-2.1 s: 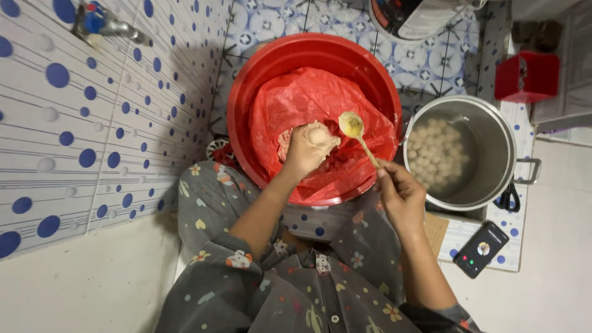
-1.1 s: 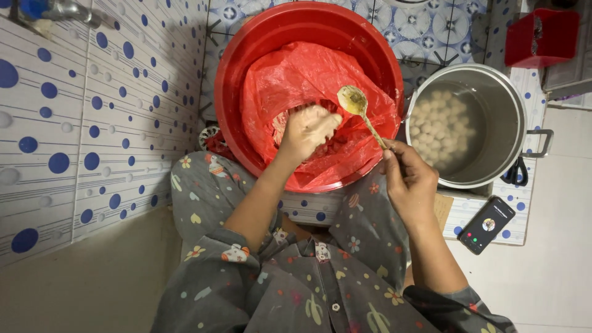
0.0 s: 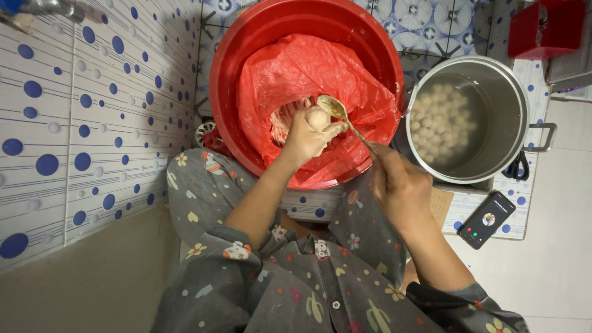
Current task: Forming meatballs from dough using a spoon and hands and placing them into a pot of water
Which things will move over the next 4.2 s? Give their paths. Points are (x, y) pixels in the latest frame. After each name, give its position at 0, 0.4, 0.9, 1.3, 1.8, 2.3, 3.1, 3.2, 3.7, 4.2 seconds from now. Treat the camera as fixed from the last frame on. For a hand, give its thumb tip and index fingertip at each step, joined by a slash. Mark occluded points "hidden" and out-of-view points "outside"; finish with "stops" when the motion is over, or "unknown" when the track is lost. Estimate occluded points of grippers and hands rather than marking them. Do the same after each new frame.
gold spoon: (349, 123) (342, 139) (438, 125) (452, 114) (436, 127) (440, 118) (335, 154) (335, 154) (324, 159) (351, 139)
handful of meatball dough: (317, 124) (312, 126) (309, 127) (309, 123) (325, 134) (322, 134) (312, 133) (312, 132) (301, 127) (302, 123)
dough meatball: (317, 117) (326, 124) (433, 114) hidden hidden hidden hidden hidden hidden hidden
left hand: (344, 122)/(331, 124) (324, 129)/(326, 123) (324, 128)/(317, 131) (327, 122)/(317, 127) (338, 104)/(331, 110) (333, 106)/(323, 106) (316, 99)/(310, 104) (312, 99)/(309, 106) (278, 99)/(299, 113) (303, 102)/(307, 111)
right hand: (374, 156)/(370, 151) (363, 159)/(360, 155) (446, 146)/(445, 140) (453, 139)/(450, 136) (445, 136)/(443, 133) (452, 137)/(452, 132) (347, 179)/(342, 173) (344, 179)/(339, 171) (353, 188)/(345, 178) (373, 168)/(366, 160)

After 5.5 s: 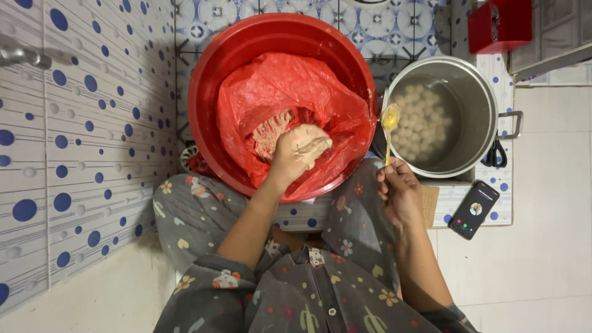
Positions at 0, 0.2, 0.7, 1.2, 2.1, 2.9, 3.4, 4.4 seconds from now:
gold spoon: (388, 134) (386, 135) (384, 137) (370, 139) (351, 155) (450, 124) (333, 176) (337, 144)
handful of meatball dough: (308, 142) (304, 142) (309, 141) (313, 141) (305, 149) (297, 147) (305, 149) (281, 141)
dough meatball: hidden (303, 140) (305, 141) (319, 141) (343, 142) hidden hidden hidden
left hand: (327, 143)/(324, 136) (323, 144)/(318, 143) (329, 144)/(324, 136) (335, 144)/(330, 126) (314, 147)/(312, 147) (308, 146)/(293, 152) (306, 143)/(310, 142) (299, 143)/(290, 144)
right hand: (387, 166)/(387, 159) (389, 167)/(388, 161) (388, 171)/(390, 160) (386, 171)/(385, 164) (374, 180)/(370, 174) (437, 153)/(443, 139) (349, 189)/(340, 184) (350, 170)/(349, 162)

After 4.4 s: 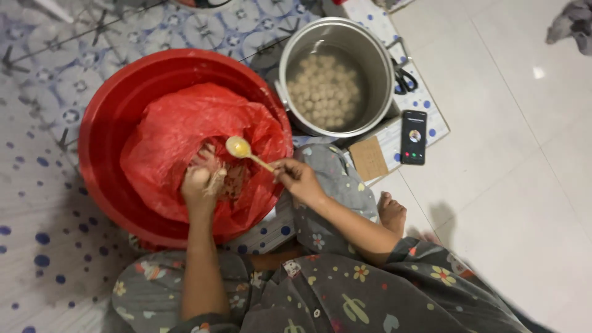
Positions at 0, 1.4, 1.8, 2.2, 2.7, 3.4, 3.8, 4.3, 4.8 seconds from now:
gold spoon: (253, 157) (185, 161) (189, 161) (176, 170) (176, 178) (320, 82) (345, 85) (219, 164) (202, 183)
handful of meatball dough: (205, 179) (165, 193) (183, 179) (172, 180) (175, 183) (188, 180) (193, 174) (182, 181) (189, 179)
dough meatball: (200, 176) hidden (181, 177) (178, 177) (172, 176) (306, 76) hidden hidden hidden
left hand: (223, 172)/(217, 176) (176, 180)/(178, 187) (197, 169)/(190, 179) (197, 178)/(181, 167) (186, 171)/(184, 181) (191, 183)/(197, 185) (197, 166)/(196, 173) (167, 161)/(175, 177) (171, 157)/(177, 167)
right hand: (278, 174)/(272, 167) (220, 170)/(215, 165) (224, 170)/(217, 164) (216, 177)/(202, 173) (211, 182)/(199, 183) (335, 96)/(330, 90) (356, 99)/(351, 91) (247, 175)/(238, 170) (237, 199)/(222, 191)

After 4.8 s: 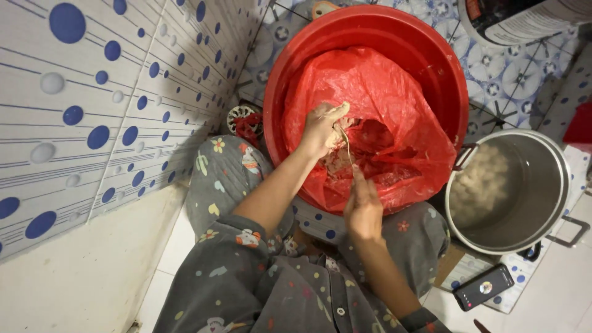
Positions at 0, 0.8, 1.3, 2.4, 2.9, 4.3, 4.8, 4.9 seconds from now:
gold spoon: (348, 148) (350, 157) (418, 147) (403, 136) (401, 138) (465, 174) (494, 192) (498, 197)
handful of meatball dough: (333, 130) (344, 134) (339, 128) (351, 131) (348, 135) (342, 142) (334, 137) (342, 138)
dough meatball: hidden hidden hidden (353, 129) (349, 131) (466, 159) hidden hidden
left hand: (344, 103)/(335, 112) (339, 106)/(351, 119) (350, 113)/(348, 118) (373, 142)/(348, 144) (369, 144)/(354, 143) (351, 143)/(348, 141) (346, 141)/(340, 136) (354, 144)/(345, 140)
right hand: (354, 187)/(354, 171) (368, 191)/(360, 173) (426, 186)/(423, 167) (411, 169)/(412, 157) (409, 169)/(409, 157) (462, 206)/(460, 201) (481, 214)/(485, 207) (480, 218)/(484, 210)

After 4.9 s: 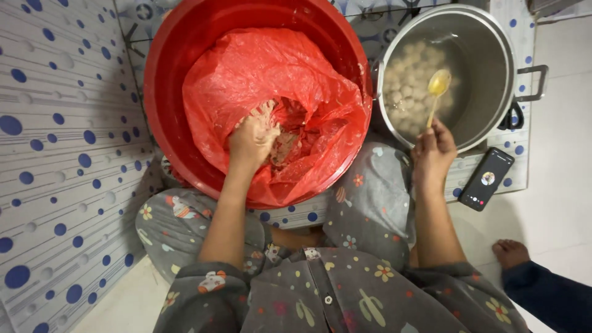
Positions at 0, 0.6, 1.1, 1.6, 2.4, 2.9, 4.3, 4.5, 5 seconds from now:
gold spoon: (436, 97) (440, 116) (430, 114) (426, 116) (423, 112) (418, 108) outside (524, 128) (341, 125)
handful of meatball dough: (261, 132) hidden hidden hidden (281, 143) (278, 150) (265, 141) (273, 142) (276, 141)
left hand: (274, 131)/(265, 132) (281, 123)/(274, 109) (277, 120)/(273, 111) (296, 110)/(290, 98) (290, 162)/(279, 141) (263, 132)/(271, 130) (283, 125)/(272, 114) (285, 125)/(275, 117) (297, 138)/(289, 124)
right hand: (430, 127)/(431, 118) (428, 142)/(428, 137) (422, 142)/(421, 134) (418, 144)/(417, 135) (414, 139)/(412, 130) (410, 137)/(410, 127) (550, 198)/(558, 194) (484, 159)/(487, 151) (355, 163)/(347, 155)

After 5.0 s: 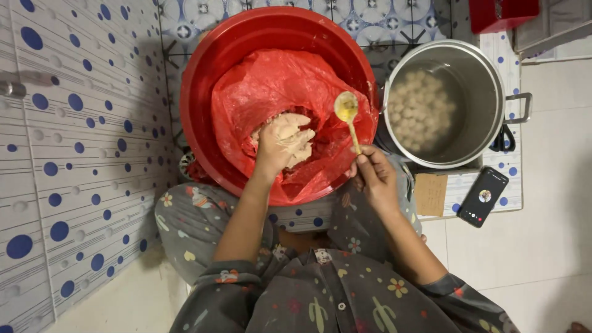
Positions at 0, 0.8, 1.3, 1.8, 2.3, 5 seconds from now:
gold spoon: (351, 123) (326, 128) (321, 123) (330, 102) (309, 94) hidden
handful of meatball dough: (291, 137) (289, 133) (289, 129) (295, 122) (273, 118) (274, 120)
left hand: (310, 135)/(304, 123) (313, 130)/(303, 139) (315, 124)/(305, 120) (316, 132)/(310, 116) (290, 116)/(285, 116) (296, 119)/(290, 107)
right hand: (361, 157)/(354, 150) (349, 156)/(346, 147) (347, 152)/(344, 148) (358, 127)/(358, 124) (338, 118)/(336, 116) (384, 94)/(380, 78)

